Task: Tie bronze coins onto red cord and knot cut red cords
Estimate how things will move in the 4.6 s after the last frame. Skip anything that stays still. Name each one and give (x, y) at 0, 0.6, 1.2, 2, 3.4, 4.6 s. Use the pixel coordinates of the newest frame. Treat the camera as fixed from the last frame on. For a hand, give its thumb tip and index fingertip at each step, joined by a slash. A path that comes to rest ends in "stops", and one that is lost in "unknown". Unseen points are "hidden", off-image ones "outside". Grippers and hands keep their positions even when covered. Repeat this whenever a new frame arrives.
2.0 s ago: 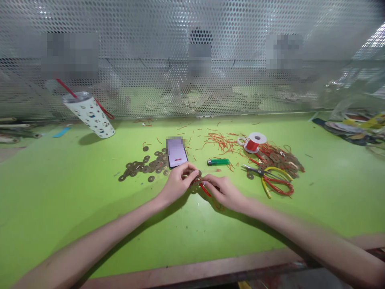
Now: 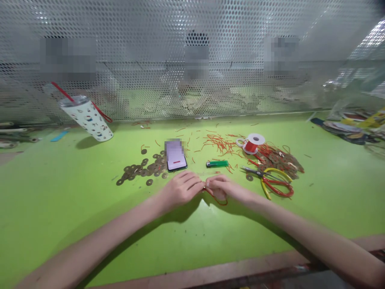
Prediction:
left hand: (204, 190)/(206, 192) (206, 183)/(206, 186) (207, 178)/(203, 183) (208, 183)/(205, 188) (206, 180)/(204, 185) (206, 181)/(204, 185)
right hand: (206, 187)/(213, 193) (206, 182)/(213, 190) (208, 183)/(205, 184) (209, 184)/(205, 186) (209, 179)/(206, 180) (207, 182)/(203, 183)

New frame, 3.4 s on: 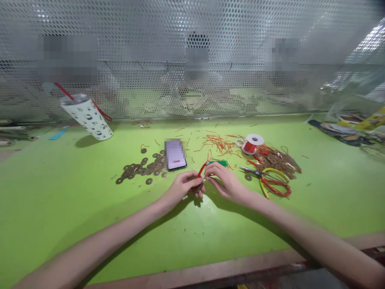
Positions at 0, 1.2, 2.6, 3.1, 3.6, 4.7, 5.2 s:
bronze coin charm with red cord: (198, 184) (197, 186) (187, 182) (187, 182) (189, 165) (193, 167) (193, 167)
red and yellow scissors: (267, 177) (267, 177) (264, 177) (268, 172) hidden (207, 178) (206, 178)
left hand: (206, 179)/(203, 184) (206, 180)/(203, 185) (192, 176)/(189, 181) (193, 176)/(190, 182) (194, 160)/(192, 165) (199, 162)/(196, 165) (199, 162)/(197, 166)
right hand: (208, 178)/(205, 179) (206, 181)/(202, 183) (252, 173)/(254, 172) (267, 178)/(271, 175) unknown

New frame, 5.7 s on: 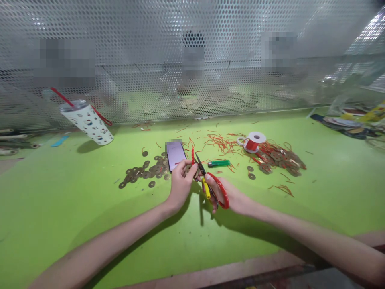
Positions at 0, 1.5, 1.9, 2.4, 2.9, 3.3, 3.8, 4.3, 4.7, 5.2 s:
bronze coin charm with red cord: (194, 169) (195, 170) (193, 179) (195, 182) (195, 182) (195, 182) (193, 182) (191, 180) stops
red and yellow scissors: (208, 181) (230, 184) (266, 177) (273, 178) stops
green lighter: (218, 163) (218, 163) (218, 163) (218, 163) (218, 163) (218, 163) (218, 164) (217, 160) (208, 174) (210, 176)
left hand: (199, 165)/(198, 168) (201, 164)/(199, 168) (201, 174)/(198, 180) (203, 178)/(200, 183) (203, 180)/(201, 183) (203, 179)/(200, 182) (200, 178)/(198, 183) (198, 177)/(196, 181) stops
right hand: (203, 176)/(206, 195) (222, 176)/(229, 198) (265, 176)/(273, 179) (226, 174)/(224, 177) (202, 182)/(200, 184) (202, 180)/(199, 182) (209, 167)/(208, 166) (212, 162)/(213, 161) (205, 170)/(212, 183) (207, 172)/(213, 184)

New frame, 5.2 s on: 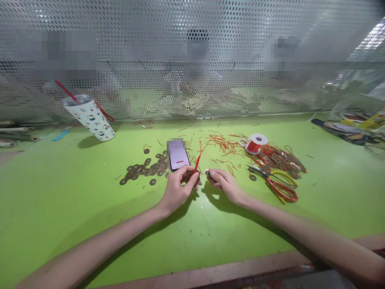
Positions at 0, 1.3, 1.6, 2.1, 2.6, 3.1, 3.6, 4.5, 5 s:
bronze coin charm with red cord: (194, 177) (194, 177) (194, 177) (194, 181) (196, 183) (197, 186) (197, 186) (197, 187) (198, 183)
green lighter: (211, 175) (208, 176) (208, 176) (218, 167) (220, 168) (223, 171) stops
left hand: (200, 174)/(199, 178) (201, 175)/(200, 179) (201, 175)/(200, 179) (202, 174)/(199, 180) (204, 177)/(202, 184) (206, 181)/(204, 184) (206, 181)/(203, 186) (207, 180)/(203, 187) (205, 177)/(204, 184)
right hand: (209, 171)/(214, 184) (205, 174)/(212, 186) (205, 173)/(211, 186) (211, 167)/(216, 167) (209, 180)/(205, 175) (207, 181)/(204, 179) (211, 177)/(207, 174) (208, 180)/(205, 179) (208, 175)/(207, 179)

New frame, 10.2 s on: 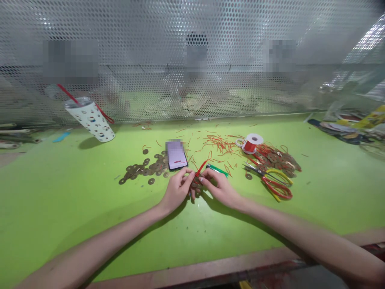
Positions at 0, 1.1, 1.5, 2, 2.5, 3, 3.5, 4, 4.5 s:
bronze coin charm with red cord: (197, 183) (197, 174) (197, 177) (198, 177) (198, 177) (200, 174) (236, 165) hidden hidden
white spool of red cord: (253, 144) (253, 144) (253, 144) (253, 144) (253, 144) (253, 144) (253, 144) (253, 144) (242, 129)
left hand: (197, 173)/(196, 178) (196, 172)/(200, 168) (200, 175)/(199, 172) (201, 175)/(201, 175) (200, 175)/(200, 176) (200, 176)/(199, 175) (200, 186)/(199, 177) (193, 190)/(195, 187) (194, 185)/(195, 182)
right hand: (200, 178)/(203, 184) (209, 166)/(208, 173) (207, 165)/(205, 165) (213, 159)/(214, 163) (217, 153)/(217, 156) (199, 177)/(199, 177) (240, 163)/(237, 160) (268, 151)/(270, 146) (234, 134)/(239, 122)

